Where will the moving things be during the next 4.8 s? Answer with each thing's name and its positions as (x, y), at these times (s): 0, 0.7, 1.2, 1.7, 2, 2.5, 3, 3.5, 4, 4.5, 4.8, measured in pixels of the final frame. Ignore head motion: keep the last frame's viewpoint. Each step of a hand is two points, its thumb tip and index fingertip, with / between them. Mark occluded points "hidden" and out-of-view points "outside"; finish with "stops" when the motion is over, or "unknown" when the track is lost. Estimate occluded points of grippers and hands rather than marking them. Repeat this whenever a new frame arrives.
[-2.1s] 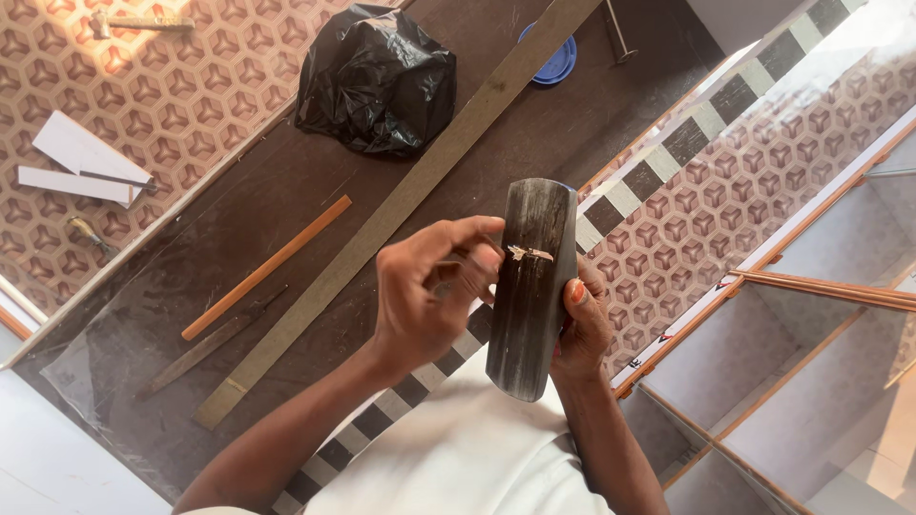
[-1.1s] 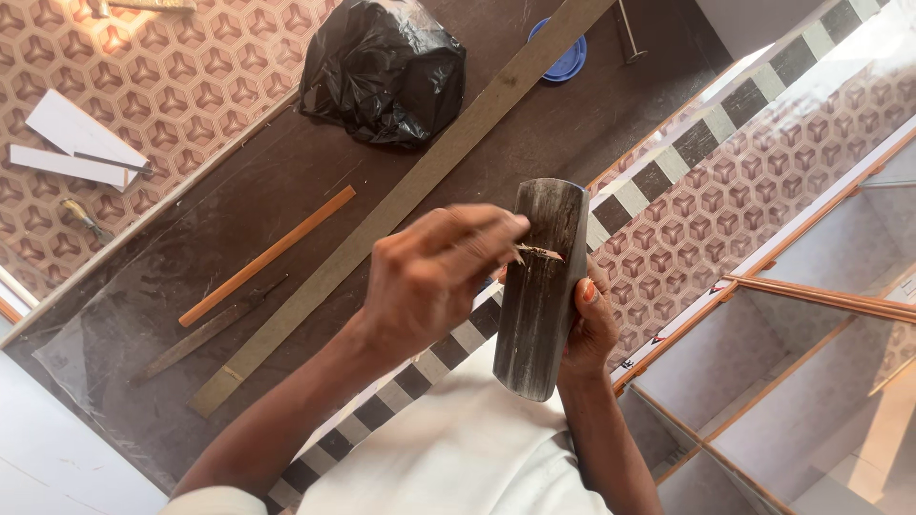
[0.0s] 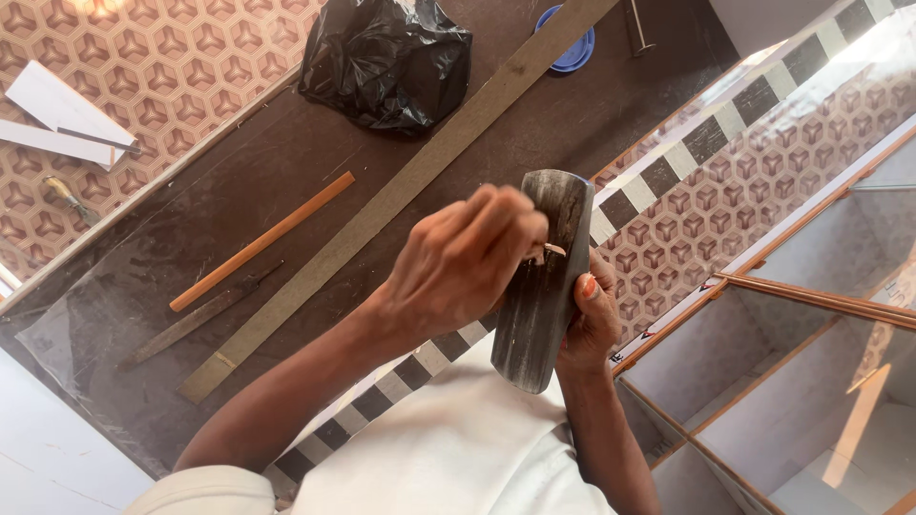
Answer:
metal hand plane with blue body and red handles: (542, 280) (551, 286) (656, 341) (757, 464) (633, 483) (546, 181) (468, 192) stops
left hand: (527, 237)/(522, 237) (527, 273)/(525, 213) (537, 256)/(537, 262) outside outside (529, 369)/(492, 371) (448, 356)/(448, 347) (249, 509)/(248, 506) outside outside outside
right hand: (590, 281)/(547, 247) (603, 282)/(550, 243) (686, 355)/(651, 283) (715, 450)/(729, 395) (670, 461)/(699, 420) (518, 247)/(538, 216) (455, 215)/(472, 175) (555, 332)/(551, 325) outside outside outside/(266, 495)

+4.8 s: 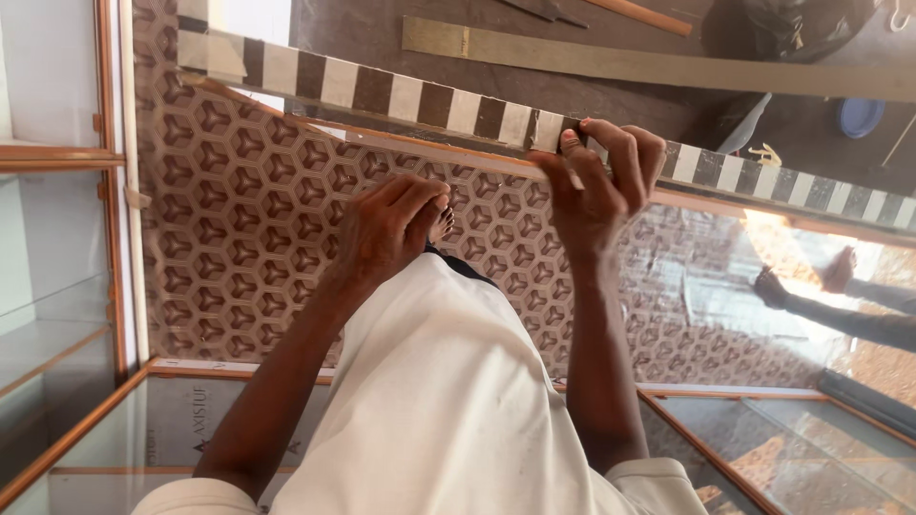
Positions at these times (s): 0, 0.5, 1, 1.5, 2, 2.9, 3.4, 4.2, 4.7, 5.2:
left hand: (442, 197)/(437, 192) (485, 166)/(483, 154) (495, 148)/(506, 136) (502, 156)/(498, 147) (446, 77)/(418, 75) (473, 72)/(463, 67) (470, 73)/(461, 65) (469, 71)/(460, 61) (478, 122)/(481, 121) (477, 140)/(475, 111)
right hand: (533, 146)/(568, 141) (524, 140)/(534, 141) (571, 137)/(570, 140) (533, 204)/(535, 197) (497, 160)/(506, 156) (491, 146)/(507, 148) (501, 147)/(504, 143) (503, 149)/(490, 144) (459, 234)/(451, 227) (491, 183)/(495, 193)

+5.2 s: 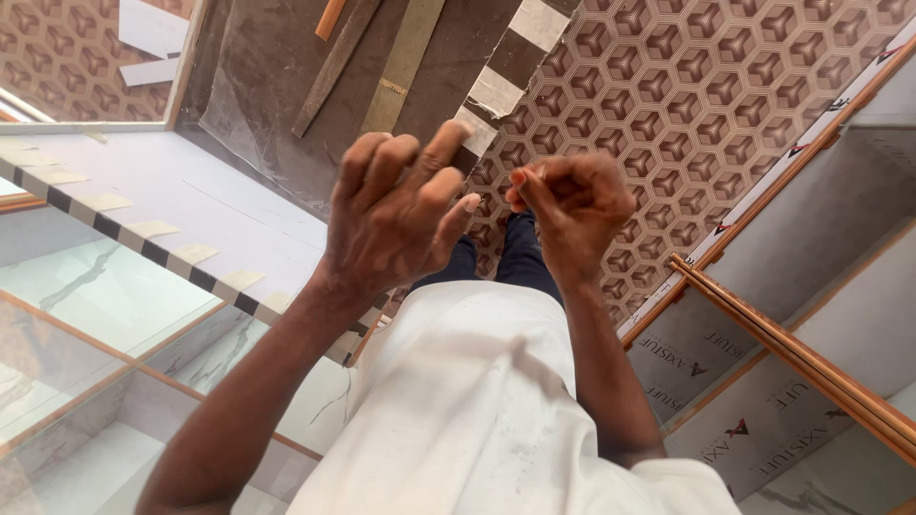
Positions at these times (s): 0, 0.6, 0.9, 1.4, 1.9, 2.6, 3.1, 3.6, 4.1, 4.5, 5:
left hand: (473, 192)/(445, 187) (443, 175)/(426, 188) (432, 173)/(413, 196) (442, 108)/(429, 118) outside outside outside outside outside outside outside
right hand: (529, 170)/(542, 168) (548, 162)/(566, 139) (609, 150)/(608, 131) outside outside outside outside outside outside outside outside

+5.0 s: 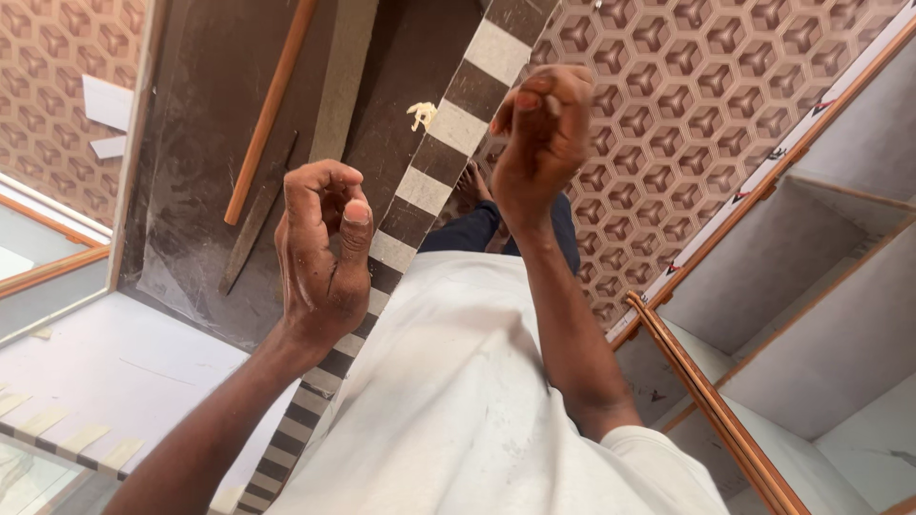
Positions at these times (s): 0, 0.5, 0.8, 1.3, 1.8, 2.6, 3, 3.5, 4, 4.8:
left hand: (362, 203)/(352, 181) (366, 207)/(356, 181) (364, 208)/(353, 182) (364, 210)/(353, 182) (367, 213)/(354, 182) (364, 214)/(350, 183) (365, 213)/(356, 185) (373, 213)/(370, 202) (384, 222)/(381, 205) (374, 221)/(372, 198)
right hand: (534, 91)/(527, 74) (532, 71)/(519, 64) (535, 78)/(535, 64) (533, 82)/(530, 71) (544, 85)/(540, 70) (533, 101)/(540, 75) (532, 149)/(511, 159) (484, 162)/(483, 149) (486, 151)/(479, 146) (498, 142)/(489, 146)

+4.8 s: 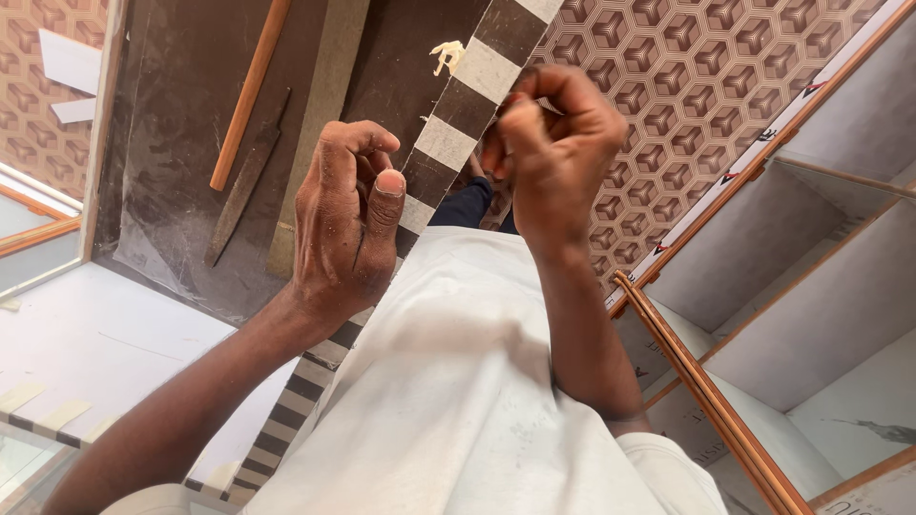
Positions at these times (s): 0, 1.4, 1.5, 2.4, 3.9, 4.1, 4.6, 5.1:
right hand: (525, 95)/(515, 100) (476, 151)/(480, 146) (477, 153)/(479, 145) (502, 168)/(494, 166) (503, 137)/(494, 139) (501, 170)/(492, 163) (467, 164)/(467, 166) (472, 160)/(467, 163)

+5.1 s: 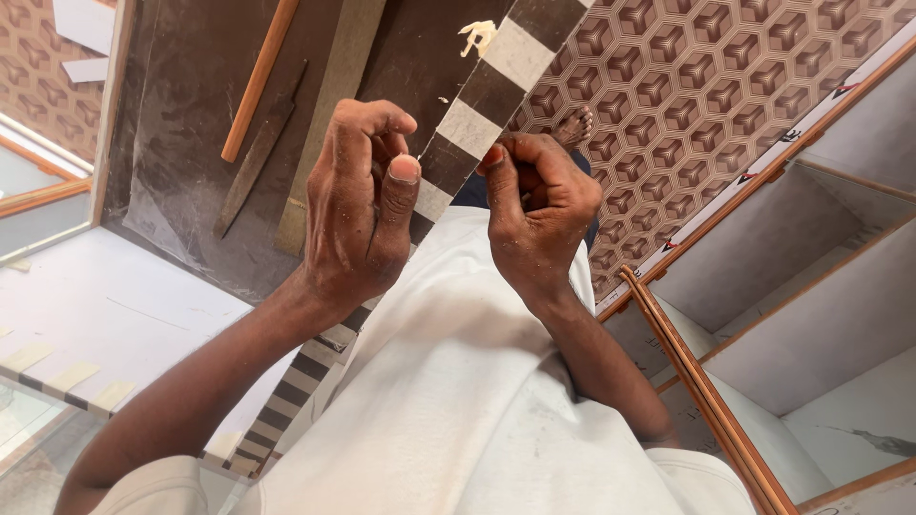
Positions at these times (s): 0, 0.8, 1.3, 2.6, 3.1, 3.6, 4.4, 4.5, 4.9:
left hand: (408, 161)/(404, 138) (484, 102)/(460, 60) outside outside outside outside outside outside outside
right hand: (494, 146)/(488, 149) (659, 65)/(630, 104) outside outside outside outside outside outside outside

